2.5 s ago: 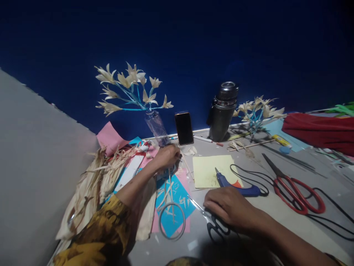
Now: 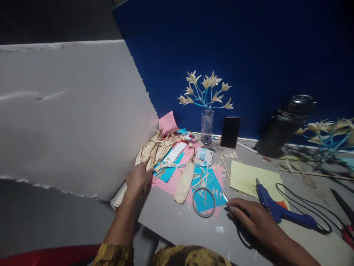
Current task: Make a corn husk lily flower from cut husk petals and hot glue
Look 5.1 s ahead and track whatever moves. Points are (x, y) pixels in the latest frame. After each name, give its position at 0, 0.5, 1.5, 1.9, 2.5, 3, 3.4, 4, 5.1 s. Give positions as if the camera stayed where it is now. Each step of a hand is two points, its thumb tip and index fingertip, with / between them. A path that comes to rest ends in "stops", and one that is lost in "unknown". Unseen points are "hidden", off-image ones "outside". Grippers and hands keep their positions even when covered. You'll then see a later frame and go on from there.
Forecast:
bundle of dried corn husks: (148, 159) (139, 150) (235, 199) (233, 200) (230, 203) (236, 201) (222, 193) (230, 214) (227, 219)
left hand: (152, 169)/(148, 173) (143, 155)/(144, 156) (245, 201)/(239, 194) unknown
right hand: (230, 207)/(227, 212) (231, 207)/(228, 212) (238, 198)/(238, 192) (241, 195)/(240, 193) (248, 191)/(245, 204) (255, 186)/(254, 208) (253, 183)/(246, 198) (249, 187)/(253, 210) (249, 222)/(256, 220)

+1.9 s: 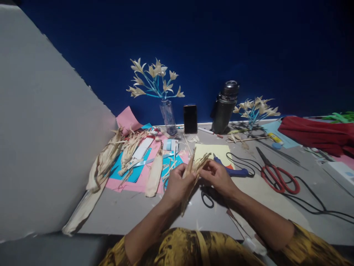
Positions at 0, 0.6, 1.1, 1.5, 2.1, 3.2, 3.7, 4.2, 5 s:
bundle of dried corn husks: (191, 178) (189, 181) (194, 178) (184, 175) (189, 190) (189, 194) (157, 181) (97, 147) (110, 167)
wide corn husk leaf: hidden hidden hidden hidden hidden (217, 178) (178, 196) (188, 176) (197, 158)
right hand: (198, 171)/(199, 170) (203, 167)/(202, 178) (207, 161)/(209, 178) (206, 159)/(204, 173) (204, 163)/(209, 180) (199, 190)/(206, 187) (165, 227)/(172, 239) unknown

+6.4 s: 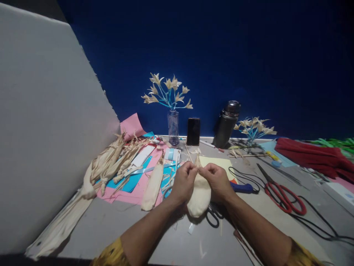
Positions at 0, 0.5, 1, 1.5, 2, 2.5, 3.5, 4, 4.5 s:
wide corn husk leaf: (199, 192) (183, 184) (189, 194) (191, 189) (190, 195) (197, 172) (199, 169) (201, 165) (195, 180)
narrow corn husk piece: hidden (213, 186) (208, 191) (203, 197) (198, 203) stops
left hand: (198, 168)/(196, 175) (186, 162)/(184, 169) (191, 166)/(190, 176) (173, 154)/(176, 162) (192, 168)/(188, 175) (195, 170)/(189, 179) (196, 172)/(191, 179) (196, 170)/(191, 178) (194, 166)/(192, 173)
right hand: (198, 169)/(204, 176) (207, 159)/(208, 168) (190, 179)/(199, 192) (192, 178)/(203, 189) (193, 177)/(203, 186) (196, 172)/(200, 180) (201, 167)/(206, 179) (199, 168)/(205, 184) (195, 174)/(204, 187)

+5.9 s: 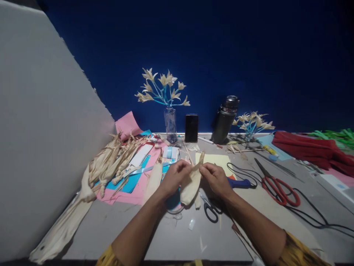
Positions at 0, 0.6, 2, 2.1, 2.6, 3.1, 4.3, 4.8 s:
wide corn husk leaf: (192, 184) (168, 160) (165, 173) stops
narrow corn husk piece: (197, 200) (196, 189) (200, 184) (203, 184) (200, 173) (200, 176) (199, 177) (198, 171)
left hand: (192, 168)/(191, 172) (176, 166)/(177, 170) (198, 174)/(196, 178) (199, 174)/(198, 177) (194, 161)/(196, 172) (197, 154)/(194, 170) (187, 157)/(194, 175) (196, 164)/(196, 174)
right hand: (201, 167)/(204, 177) (197, 180)/(196, 175) (200, 167)/(201, 175) (201, 166)/(201, 174) (204, 162)/(203, 171) (204, 164)/(203, 172) (200, 172)/(207, 186) (199, 171)/(201, 181)

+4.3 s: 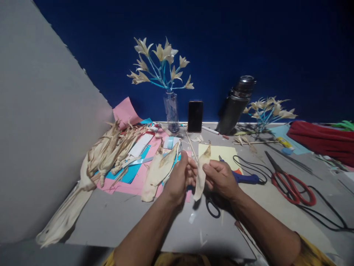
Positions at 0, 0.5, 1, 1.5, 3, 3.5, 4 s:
small black-handled scissors: (211, 205) (211, 205) (211, 205) (211, 205) (205, 193) (208, 194) (213, 195)
narrow corn husk piece: (201, 172) (201, 166) (196, 168) (196, 172) (192, 177) (196, 178) (199, 186)
left hand: (189, 150)/(196, 170) (199, 158)/(199, 169) (191, 160)/(189, 173) (191, 163)/(194, 177) (193, 175)/(190, 182) (199, 178)/(195, 183) (202, 183)/(196, 188)
right hand: (203, 166)/(210, 182) (202, 167)/(203, 177) (196, 174)/(202, 188) (201, 170)/(201, 182) (204, 203)/(203, 207) (200, 200)/(205, 213) (205, 200)/(205, 212)

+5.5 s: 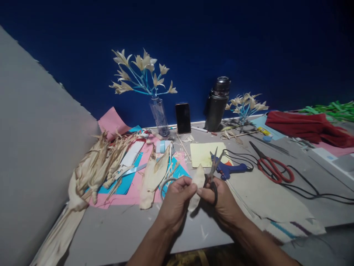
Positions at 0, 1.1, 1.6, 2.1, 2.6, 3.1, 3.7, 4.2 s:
small black-handled scissors: (211, 177) (213, 172) (226, 166) (219, 170) (209, 172) (225, 168) (202, 180) (206, 178)
narrow corn husk piece: (196, 188) (197, 193) (159, 185) (175, 187) (197, 191) (194, 201) (196, 203) (200, 206)
thin tapered corn husk strip: hidden hidden (210, 185) (197, 193) (197, 193) (197, 193) hidden hidden
left hand: (199, 185)/(193, 187) (198, 187)/(196, 193) (165, 175)/(160, 183) (179, 177)/(175, 183) (196, 188)/(193, 197) (193, 204)/(188, 210) (195, 201)/(191, 209) (199, 202)/(196, 209)
right hand: (194, 192)/(196, 183) (200, 191)/(203, 189) (211, 177)/(218, 177) (205, 179)/(208, 172) (197, 187)/(199, 178) (212, 180)/(216, 177) (198, 203)/(198, 194) (199, 205)/(198, 192)

